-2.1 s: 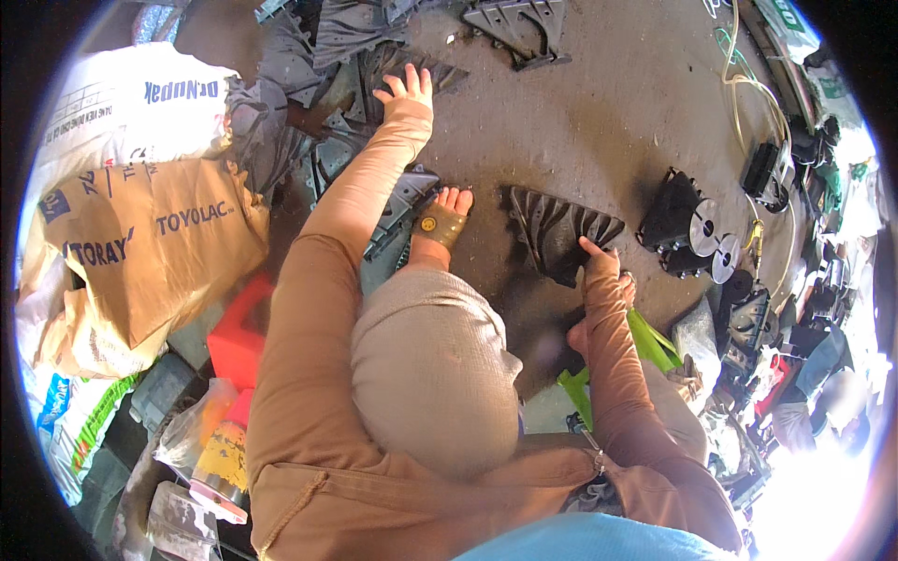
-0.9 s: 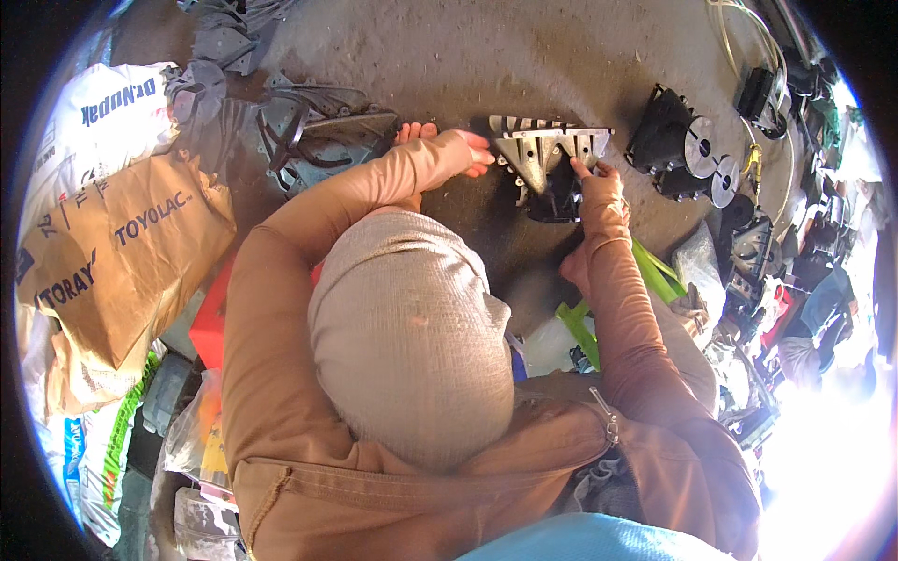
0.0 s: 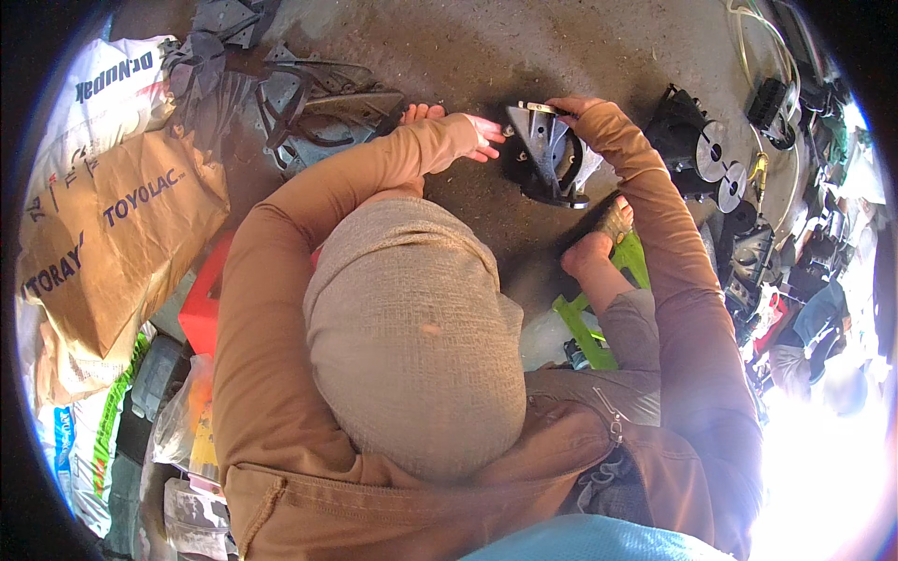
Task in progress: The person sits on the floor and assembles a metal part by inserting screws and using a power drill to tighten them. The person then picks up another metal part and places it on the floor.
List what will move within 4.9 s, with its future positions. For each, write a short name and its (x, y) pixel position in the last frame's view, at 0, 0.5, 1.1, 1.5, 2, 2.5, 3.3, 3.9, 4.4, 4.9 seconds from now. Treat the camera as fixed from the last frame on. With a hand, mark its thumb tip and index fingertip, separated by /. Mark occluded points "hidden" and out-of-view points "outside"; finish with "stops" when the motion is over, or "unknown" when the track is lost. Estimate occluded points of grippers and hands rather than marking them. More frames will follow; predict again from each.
black fan-shaped ribbed housing: (550, 154) (547, 155) (550, 155) (563, 148) (553, 143) (551, 142) (608, 106) (581, 93) (660, 85) (604, 69)
left hand: (489, 145)/(499, 128) (489, 133)/(496, 128) (507, 135)/(496, 128) (529, 132)/(491, 121) (514, 116)/(487, 118) (526, 163)/(505, 143) (500, 143)/(509, 99) (533, 81)/(522, 78) (428, 48)/(441, 42) (499, 48)/(507, 21)
right hand: (560, 118)/(550, 101) (557, 118)/(545, 103) (556, 118)/(546, 101) (571, 166)/(576, 169) (552, 165)/(546, 162) (551, 163)/(549, 161) (574, 144)/(581, 122) (566, 132)/(560, 117) (634, 91)/(644, 82) (593, 125)/(601, 97)

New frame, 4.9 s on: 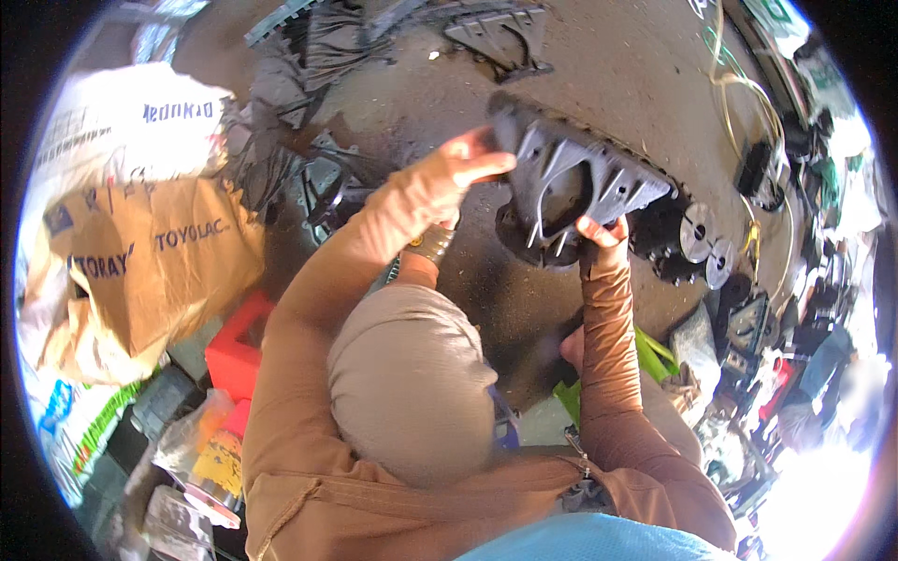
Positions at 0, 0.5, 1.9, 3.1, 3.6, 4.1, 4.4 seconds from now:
black fan-shaped ribbed housing: (572, 180) (531, 183) (545, 203) (649, 177) (647, 195) stops
black triangular housing shell: hidden hidden hidden (332, 180) (365, 190) (469, 163) (591, 180)
left hand: (499, 162)/(507, 136) (473, 209)/(502, 153) (411, 223)/(410, 202) (388, 174)/(392, 160) (348, 201)/(333, 168) (410, 182)/(393, 142) (365, 184)/(367, 148)
right hand: (581, 223)/(590, 195) (540, 217)/(554, 178) (566, 256)/(601, 198) (652, 217)/(645, 202) (555, 220)/(549, 218) (498, 211)/(506, 192) (597, 214)/(587, 213)

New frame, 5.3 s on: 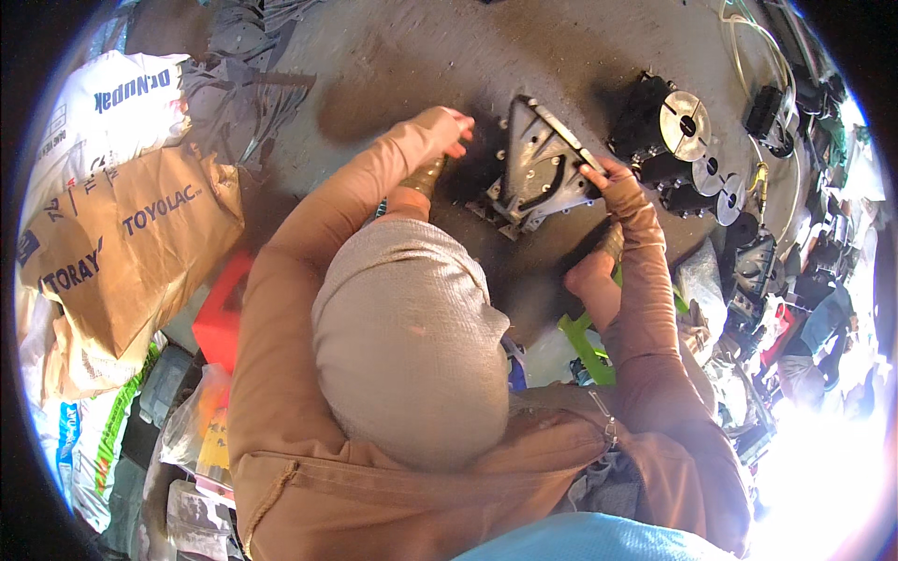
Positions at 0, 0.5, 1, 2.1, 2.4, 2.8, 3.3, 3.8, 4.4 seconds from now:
black triangular housing shell: (540, 168) (528, 177) (526, 173) stops
left hand: (474, 121)/(471, 130) (477, 147)/(482, 139) (478, 143)/(481, 136) (475, 141)/(480, 137) (475, 140)/(481, 137) (475, 140)/(480, 136) (476, 138)/(480, 137) (482, 138)/(482, 138) (488, 138)/(482, 137)
right hand: (580, 168)/(579, 160) (570, 181)/(575, 168) (566, 179)/(569, 169) stops

